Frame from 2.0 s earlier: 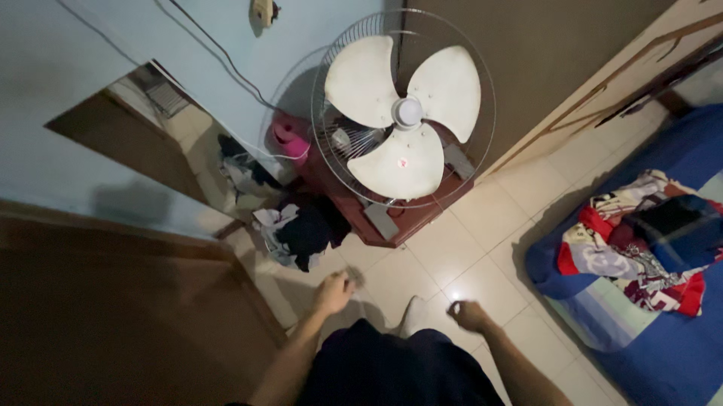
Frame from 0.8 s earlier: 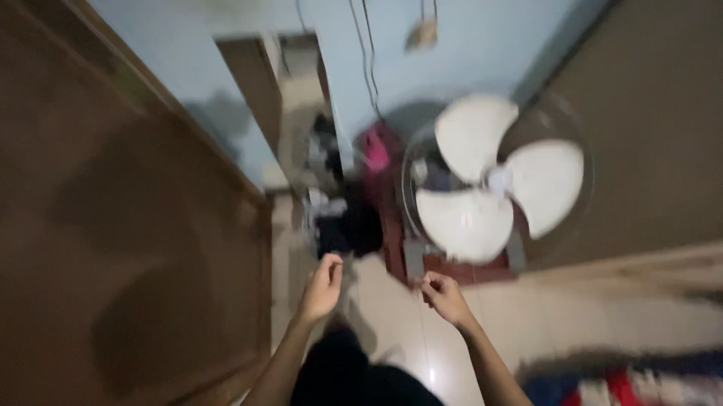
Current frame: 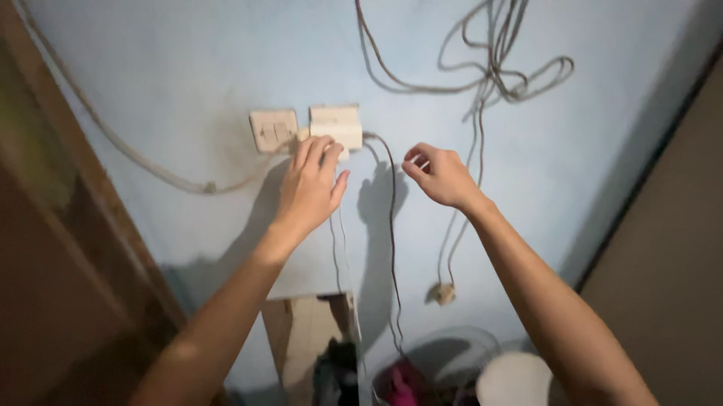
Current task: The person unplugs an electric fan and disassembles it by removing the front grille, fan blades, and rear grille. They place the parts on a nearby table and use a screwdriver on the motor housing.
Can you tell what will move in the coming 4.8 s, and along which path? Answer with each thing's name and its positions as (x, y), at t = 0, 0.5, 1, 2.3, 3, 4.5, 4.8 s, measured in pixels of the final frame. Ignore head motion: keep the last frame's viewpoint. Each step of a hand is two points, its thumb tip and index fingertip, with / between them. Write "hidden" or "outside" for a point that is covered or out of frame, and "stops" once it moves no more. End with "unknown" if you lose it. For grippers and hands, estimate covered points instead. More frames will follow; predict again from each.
fan power cord with plug: (393, 209) (401, 203) (427, 195) outside outside outside outside
left hand: (347, 177)/(341, 154) (358, 150)/(352, 120) (358, 150)/(351, 120) outside outside outside outside
right hand: (405, 166)/(408, 165) (377, 130)/(387, 150) (389, 129)/(399, 149) outside outside outside outside

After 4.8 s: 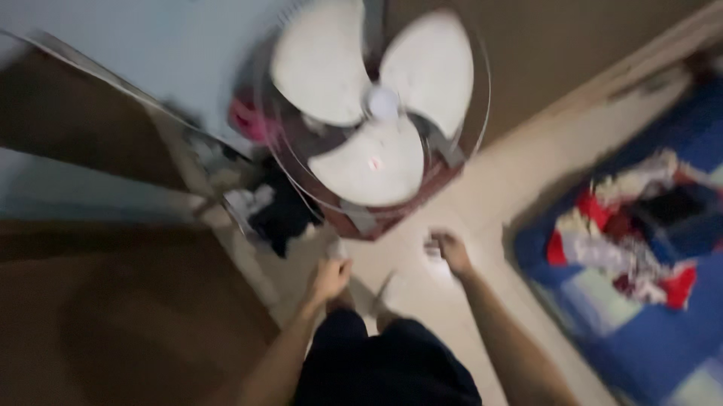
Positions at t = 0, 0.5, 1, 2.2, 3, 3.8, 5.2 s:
white three-blade fan propeller: (381, 106) (381, 106) (376, 100) (369, 92) (376, 92) stops
left hand: (349, 260)/(347, 264) (325, 195)/(328, 200) (325, 106)/(329, 129) (329, 76)/(336, 93) (333, 69)/(336, 92) (326, 99)/(338, 119) (330, 104)/(342, 122)
right hand: (435, 228)/(427, 227) (423, 248)/(416, 245) (380, 194)/(382, 191) (358, 108)/(374, 81) (361, 102)/(397, 77) (377, 116)/(383, 82) (370, 104)/(403, 75)

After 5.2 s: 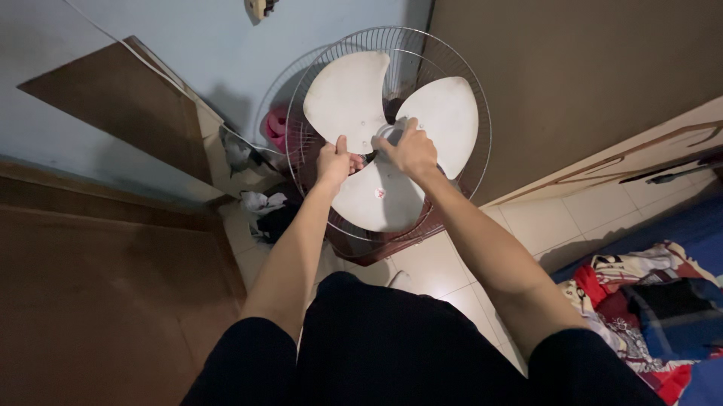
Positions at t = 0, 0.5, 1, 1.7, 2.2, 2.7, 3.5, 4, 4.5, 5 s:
white three-blade fan propeller: (386, 138) (385, 138) (393, 144) (398, 139) stops
left hand: (344, 136)/(351, 153) (344, 136)/(351, 153) (365, 155)/(350, 157) (397, 148)/(408, 140) (401, 152)/(410, 133) (399, 158)/(406, 129) (400, 154)/(406, 127) (401, 149)/(407, 129) (402, 148)/(412, 136) (399, 150)/(409, 130)
right hand: (377, 143)/(411, 124) (374, 145)/(409, 124) (418, 184)/(434, 170) (415, 207)/(420, 208) (415, 208)/(419, 211) (418, 208)/(420, 212) (432, 201)/(434, 200) stops

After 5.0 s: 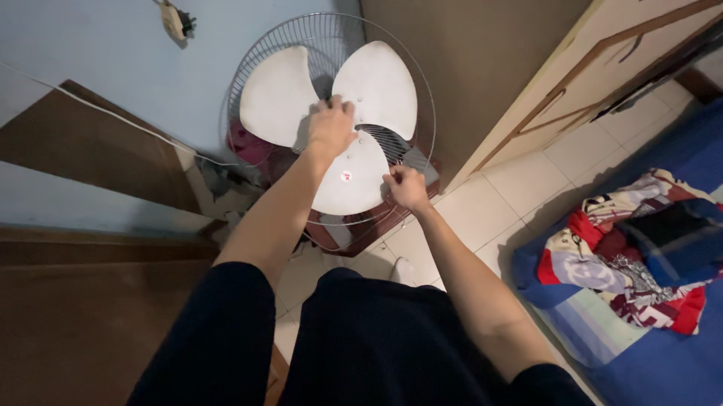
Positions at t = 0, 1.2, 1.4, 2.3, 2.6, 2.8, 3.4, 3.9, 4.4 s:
round pale blue blade cap: (338, 118) (337, 118) (338, 118) (341, 124) (342, 118) (343, 121) (341, 119) (407, 201) outside
left hand: (345, 133)/(350, 111) (349, 136)/(354, 112) (350, 135)/(349, 105) (342, 135)/(350, 114) (343, 133)/(356, 129) (339, 145)/(357, 119) (347, 129)/(357, 126) (400, 212)/(420, 188) outside
right hand: (385, 177)/(388, 175) (383, 178)/(387, 177) (383, 178)/(386, 177) (381, 180)/(385, 178) (381, 181)/(384, 178) (381, 181)/(385, 180) (381, 180)/(385, 178) (402, 219)/(406, 213) outside

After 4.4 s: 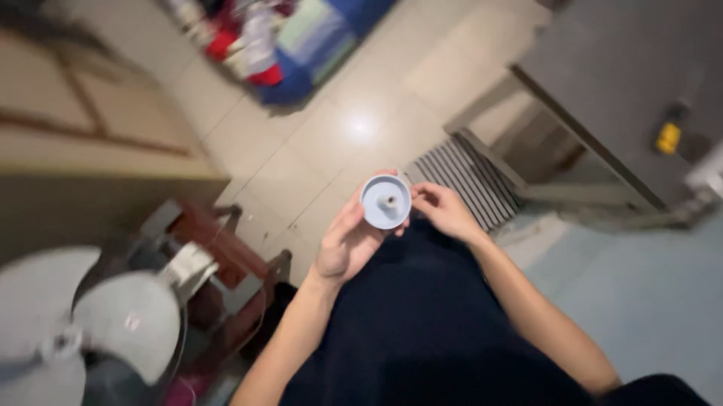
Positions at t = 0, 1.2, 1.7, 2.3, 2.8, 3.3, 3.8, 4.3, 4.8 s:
white three-blade fan propeller: (62, 341) (62, 341) (62, 341) (62, 341) (62, 341) (72, 338) (85, 325) (65, 325) (132, 321)
round pale blue blade cap: (385, 202) (589, 70) (587, 64) stops
left hand: (356, 206)/(389, 172) (614, 76)/(630, 32) (604, 80)/(610, 29) (338, 241)/(339, 239) (213, 392)/(212, 390) outside/(92, 399) outside/(91, 389) outside/(71, 400) outside
right hand: (410, 199)/(404, 196) (660, 186)/(646, 182) (624, 179)/(612, 178) (437, 187)/(437, 186) (277, 295)/(278, 292) (84, 312)/(68, 302) (111, 286)/(125, 288) (100, 282)/(117, 282) (191, 299)/(203, 296)

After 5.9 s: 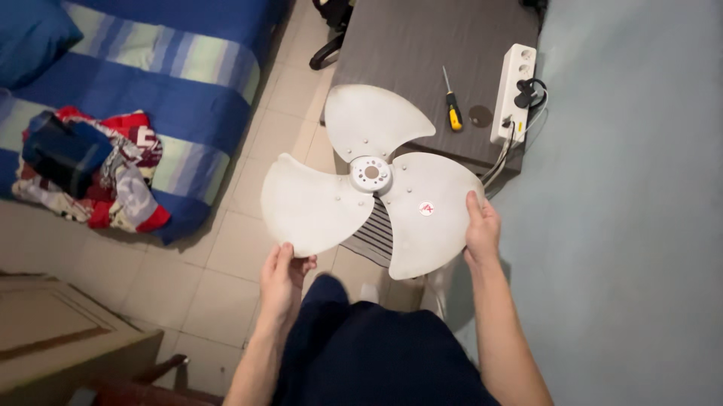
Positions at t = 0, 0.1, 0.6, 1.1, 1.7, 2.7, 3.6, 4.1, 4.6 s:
white three-blade fan propeller: (371, 174) (379, 154) (423, 30) (430, 16) (426, 24) (409, 37) (409, 37) hidden hidden
left hand: (286, 244)/(300, 241) (295, 209)/(307, 210) (346, 29)/(353, 35) (365, 8)/(370, 13) (366, 23)/(372, 27) (346, 33)/(349, 45) (287, 304)/(289, 306) outside outside
right hand: (471, 194)/(459, 188) (475, 177)/(463, 172) (487, 68)/(476, 69) (487, 46)/(479, 50) (481, 47)/(476, 52) (472, 65)/(483, 61) (322, 213)/(335, 210) (214, 340)/(226, 330) outside

